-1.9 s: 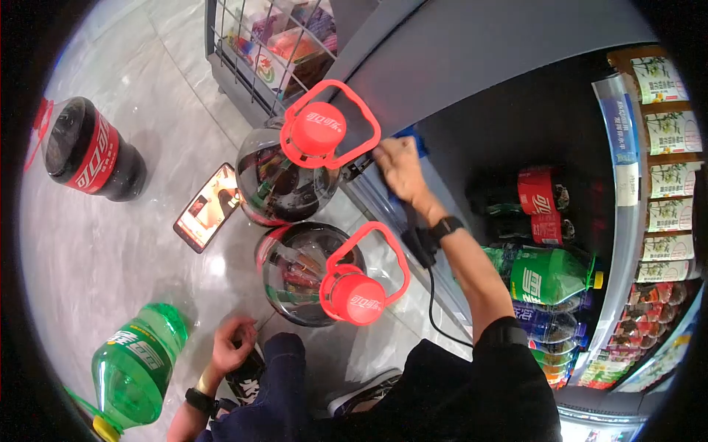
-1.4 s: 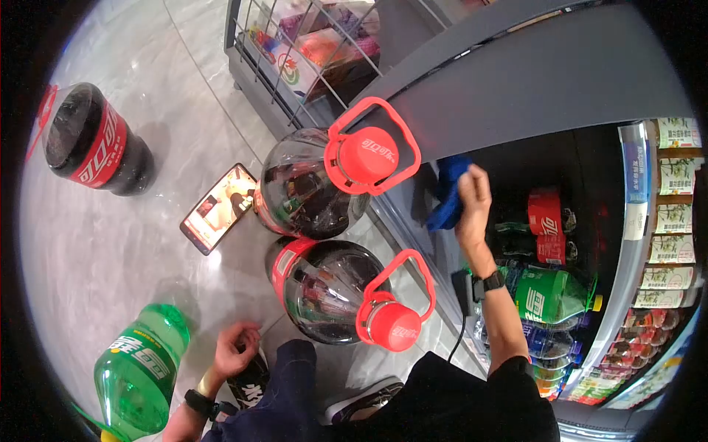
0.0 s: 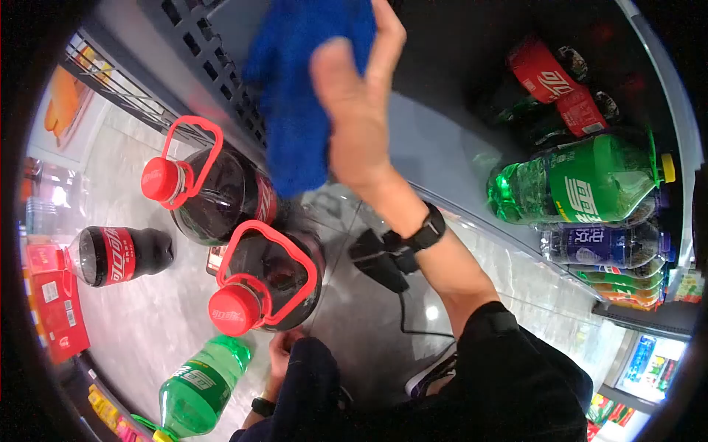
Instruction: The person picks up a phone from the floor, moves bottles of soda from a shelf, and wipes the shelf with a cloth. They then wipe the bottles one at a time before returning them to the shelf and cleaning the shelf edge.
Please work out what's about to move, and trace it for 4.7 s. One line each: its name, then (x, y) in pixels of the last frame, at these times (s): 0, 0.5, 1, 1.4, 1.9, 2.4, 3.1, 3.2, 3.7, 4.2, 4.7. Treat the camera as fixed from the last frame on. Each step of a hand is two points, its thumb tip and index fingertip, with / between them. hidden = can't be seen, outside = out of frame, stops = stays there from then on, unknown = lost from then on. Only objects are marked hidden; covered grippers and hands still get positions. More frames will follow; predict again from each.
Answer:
blue cleaning cloth: (299, 94) (294, 153) (253, 82) hidden (197, 36) (118, 27) (304, 178) (297, 179) (302, 189) (393, 128) (403, 108)
right hand: (299, 61)/(320, 19) (275, 180)/(285, 148) (228, 134)/(230, 97) unknown

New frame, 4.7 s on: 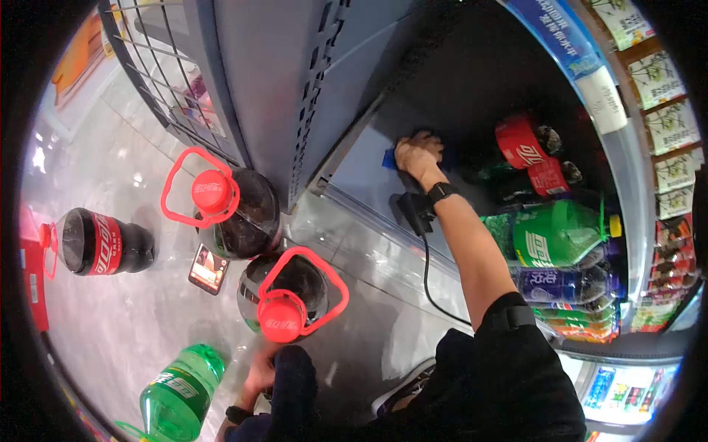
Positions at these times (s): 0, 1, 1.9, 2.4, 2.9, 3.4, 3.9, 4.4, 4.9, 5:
blue cleaning cloth: (396, 157) (494, 338) (452, 341) (445, 334) (464, 340) (525, 272) (537, 196) (540, 193) (420, 224) (412, 221)
large Coca-Cola bottle: (515, 144) (515, 144) (515, 144) (515, 148) (506, 147) (496, 157) (467, 177) (471, 224) (481, 189) (484, 185)
left hand: (288, 360)/(285, 348) (311, 399)/(318, 390) (601, 369)/(598, 359) (546, 155)/(545, 129) (560, 131)/(562, 121) (555, 132)/(539, 115) (550, 159)/(543, 140) (568, 188)/(556, 194) (575, 136)/(563, 122) (580, 135)/(565, 123)
right hand: (405, 142)/(422, 135) (491, 340)/(487, 327) (456, 351)/(448, 339) (460, 344)/(457, 334) (472, 345)/(461, 327) (528, 293)/(533, 256) (529, 196)/(528, 161) (549, 197)/(536, 178) (453, 177)/(438, 174) (445, 182)/(433, 178)

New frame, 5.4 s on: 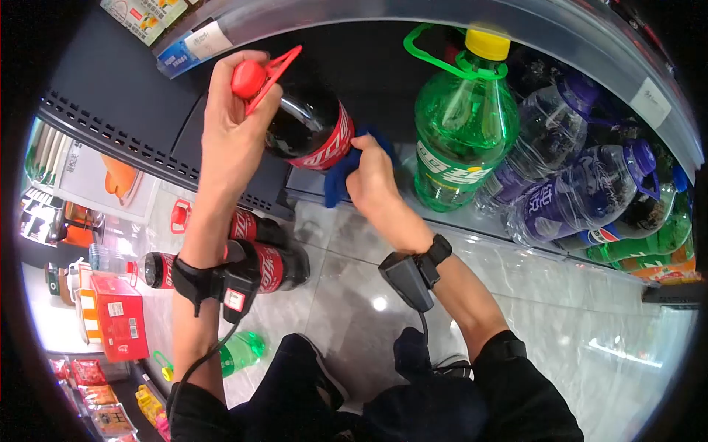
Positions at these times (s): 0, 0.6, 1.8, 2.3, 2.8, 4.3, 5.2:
blue cleaning cloth: (345, 171) (361, 172) (345, 179) (315, 195) (327, 101) (330, 249) (379, 265)
large Coca-Cola bottle: (308, 126) (286, 130) (276, 124) (279, 128) (273, 133) (300, 111) (319, 106)
left hand: (274, 75)/(256, 62) (258, 63)/(224, 68) (238, 66)/(241, 63) (240, 57)/(231, 71) (242, 79)/(234, 69) (280, 72)/(265, 54) (217, 346)/(241, 300)
right hand: (357, 137)/(350, 133) (365, 152)/(357, 147) (321, 104)/(310, 117) (326, 170)/(332, 171) (280, 151)/(282, 126) (329, 253)/(329, 247) (304, 156)/(340, 109)

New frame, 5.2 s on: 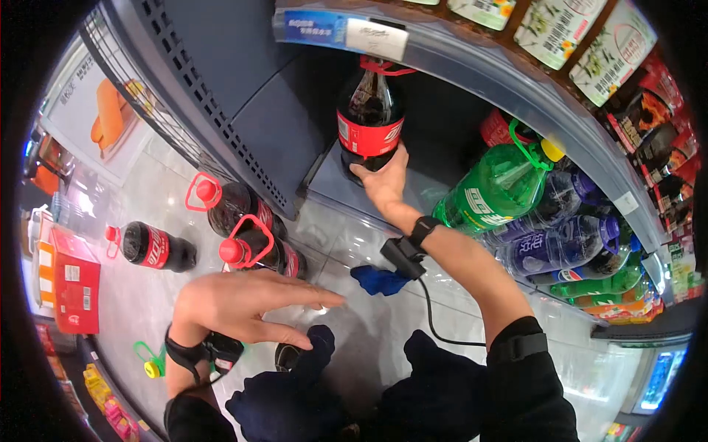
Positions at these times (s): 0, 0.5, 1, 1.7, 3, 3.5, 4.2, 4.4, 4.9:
large Coca-Cola bottle: (371, 124) (366, 122) (367, 102) (360, 87) stops
large Coca-Cola bottle: (498, 130) (498, 130) (498, 130) (498, 130) (504, 135) (483, 131) (413, 112) (403, 115) (403, 115)
left hand: (308, 347)/(339, 298) (288, 348)/(308, 336) (301, 351)/(311, 351) (290, 341)/(307, 339) (282, 331)/(308, 330) (280, 330)/(306, 327) (281, 328)/(307, 325) (285, 331)/(311, 326) (285, 342)/(304, 327)
right hand: (354, 167)/(398, 136) (354, 177)/(367, 142) (337, 135)/(393, 129) (334, 127)/(380, 104) (520, 95)/(521, 75) (491, 82)/(495, 59) (405, 58)/(423, 35) (379, 170)/(384, 157) (372, 279)/(371, 264)

